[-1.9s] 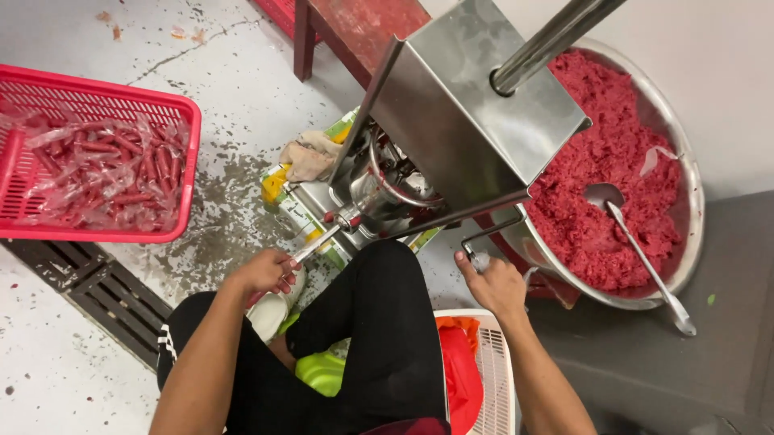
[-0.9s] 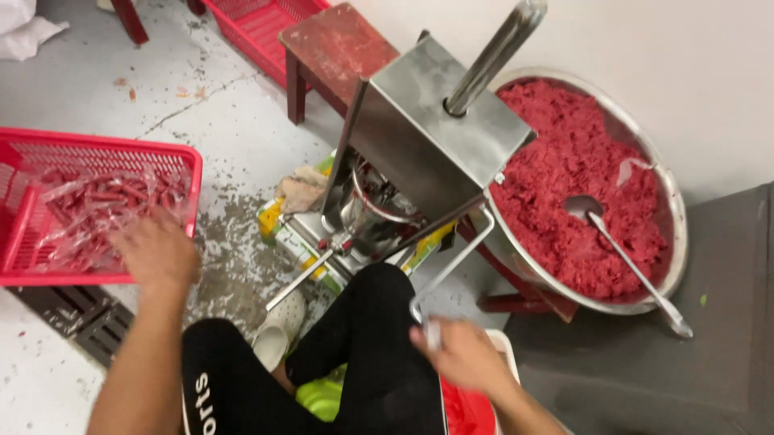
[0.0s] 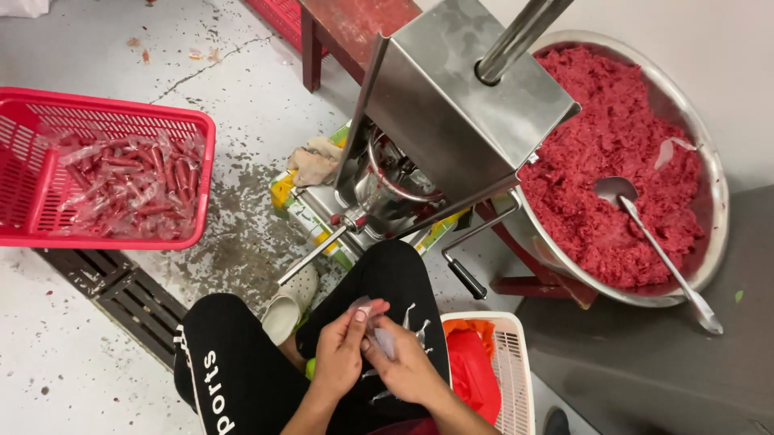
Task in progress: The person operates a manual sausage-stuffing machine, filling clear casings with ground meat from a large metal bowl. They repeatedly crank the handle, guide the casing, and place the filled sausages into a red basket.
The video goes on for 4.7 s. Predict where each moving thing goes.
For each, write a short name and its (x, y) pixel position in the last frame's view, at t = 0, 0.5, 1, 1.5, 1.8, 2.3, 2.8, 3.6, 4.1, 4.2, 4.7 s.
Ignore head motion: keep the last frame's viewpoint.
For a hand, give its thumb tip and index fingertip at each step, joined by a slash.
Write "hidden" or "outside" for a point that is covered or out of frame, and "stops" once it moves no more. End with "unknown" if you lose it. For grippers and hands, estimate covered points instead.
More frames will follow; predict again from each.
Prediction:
metal crank handle with black grip: (460, 245) (460, 245) (460, 245) (462, 279) (647, 138) (465, 267) (474, 287) (531, 276) (450, 264) stops
bunch of clear plastic casings: (387, 338) (447, 347) (469, 338) (447, 348) (738, 145) (459, 315) (476, 348) (582, 324) (434, 374) (413, 380) (378, 359)
clear sausage casing with meat filling: (363, 312) (250, 285) (269, 293) (292, 276) (314, 248) (316, 255) (287, 278) (169, 213) hidden hidden hidden
left hand: (359, 311)/(379, 303) (260, 280)/(253, 273) (285, 287)/(280, 276) (290, 271)/(294, 269) (316, 254)/(315, 267) (322, 252)/(322, 259) (307, 267)/(306, 275) (219, 234)/(183, 209) (397, 345)/(406, 312) (404, 353)/(416, 328) (361, 346)/(374, 328)
right hand: (362, 342)/(358, 331) (430, 323)/(424, 334) (452, 310)/(445, 318) (435, 349)/(448, 351) (687, 160)/(715, 177) (441, 315)/(465, 325) (454, 361)/(486, 358) (555, 337)/(547, 347) (419, 370)/(412, 350) (391, 378)/(388, 359) (369, 347)/(363, 366)

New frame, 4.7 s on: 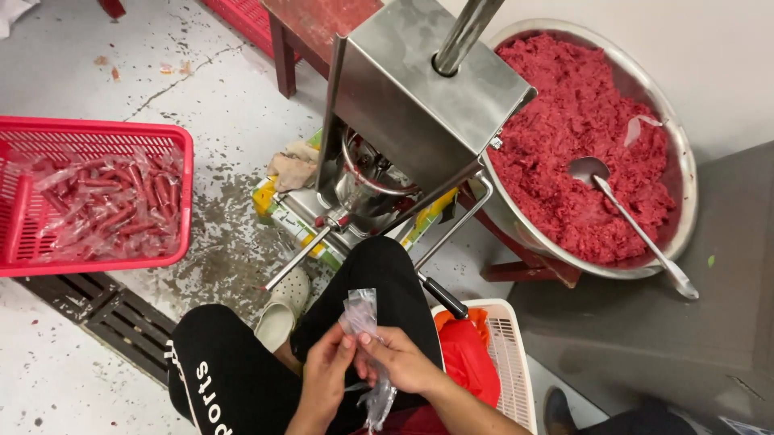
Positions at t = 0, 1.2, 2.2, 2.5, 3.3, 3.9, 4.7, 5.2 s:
metal crank handle with black grip: (433, 251) (433, 251) (438, 258) (436, 254) (611, 144) (445, 261) (482, 257) (472, 263)
bunch of clear plastic casings: (369, 348) (458, 315) (453, 307) (448, 303) (705, 162) (471, 329) (548, 313) (527, 318)
clear sausage casing with meat filling: (352, 324) (257, 290) (276, 276) (283, 270) (281, 276) (291, 260) (271, 284) (266, 288)
left hand: (352, 337)/(364, 319) (267, 292)/(263, 279) (278, 275)/(279, 280) (287, 257)/(287, 265) (285, 272)/(285, 282) (303, 253)/(303, 270) (284, 274)/(284, 286) (284, 281)/(278, 289)
right hand: (359, 337)/(355, 357) (454, 294)/(436, 302) (426, 327)/(454, 327) (425, 321)/(448, 321) (663, 163)/(663, 146) (462, 342)/(460, 332) (553, 318)/(546, 345) (502, 338)/(499, 342)

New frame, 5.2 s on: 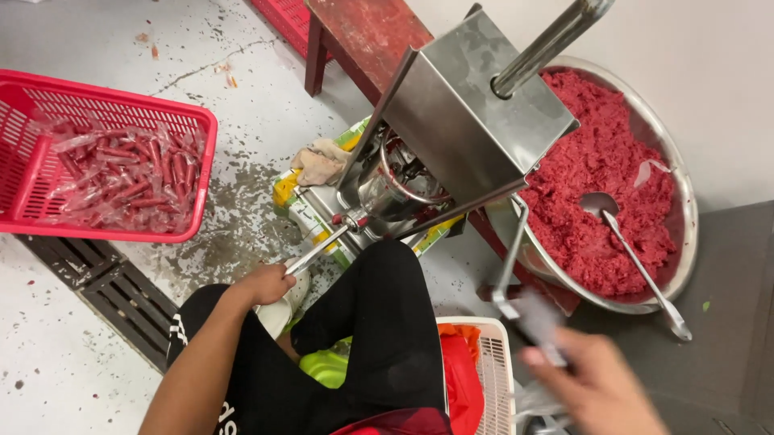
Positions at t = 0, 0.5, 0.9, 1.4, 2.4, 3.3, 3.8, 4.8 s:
metal crank handle with black grip: (505, 278) (480, 231) (519, 202) (519, 202) (519, 202) (519, 202) (516, 208) hidden
bunch of clear plastic casings: (542, 338) (499, 271) (394, 319) (366, 338) (462, 318) (466, 306) (511, 226) hidden
clear sausage casing with meat filling: (273, 283) (255, 278) hidden hidden hidden hidden hidden hidden
clear sausage casing with meat filling: hidden hidden hidden (353, 316) (249, 274) (288, 271) stops
left hand: (293, 277)/(285, 285) (263, 275)/(254, 278) (333, 285)/(333, 262) (361, 314)/(361, 312) (257, 276)/(256, 268) (306, 268)/(292, 277) (290, 278)/(286, 277) (300, 264)/(304, 275)
right hand: (516, 355)/(511, 359) (502, 263)/(486, 267) (393, 308)/(379, 319) (358, 324)/(346, 316) (461, 295)/(444, 307) (466, 298)/(453, 299) (490, 227)/(520, 217) unknown

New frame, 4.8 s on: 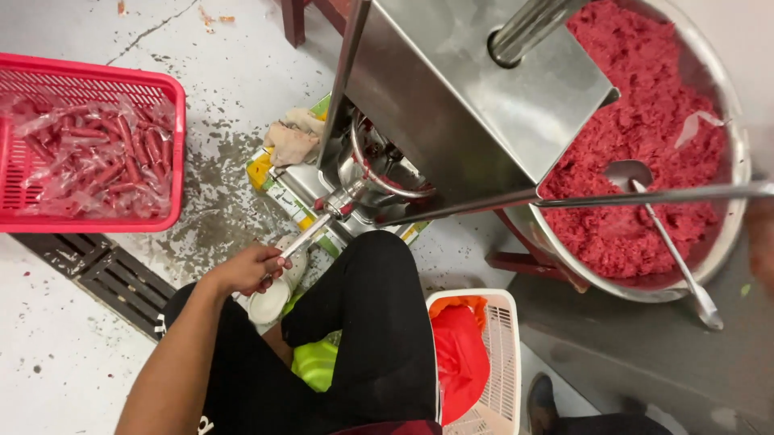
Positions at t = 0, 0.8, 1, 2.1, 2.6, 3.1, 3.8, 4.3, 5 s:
metal crank handle with black grip: hidden hidden (640, 278) (463, 230) (463, 230) (463, 230) (465, 229) (492, 331) (577, 162)
bunch of clear plastic casings: hidden hidden (675, 286) (353, 324) (403, 332) (425, 337) (471, 272) (505, 360) (623, 143)
clear sausage casing with meat filling: (273, 263) (250, 290) (250, 293) (74, 145) stops
clear sausage casing with meat filling: hidden hidden hidden (337, 311) (232, 295) (234, 276) (293, 251) (280, 259) (264, 278)
left hand: (281, 260)/(288, 270) (270, 279)/(266, 292) (268, 280)/(262, 296) (330, 330)/(349, 306) (224, 273)/(215, 272) (237, 278)/(232, 277) (312, 253)/(297, 258) (286, 258)/(288, 270) (285, 265)/(279, 279)

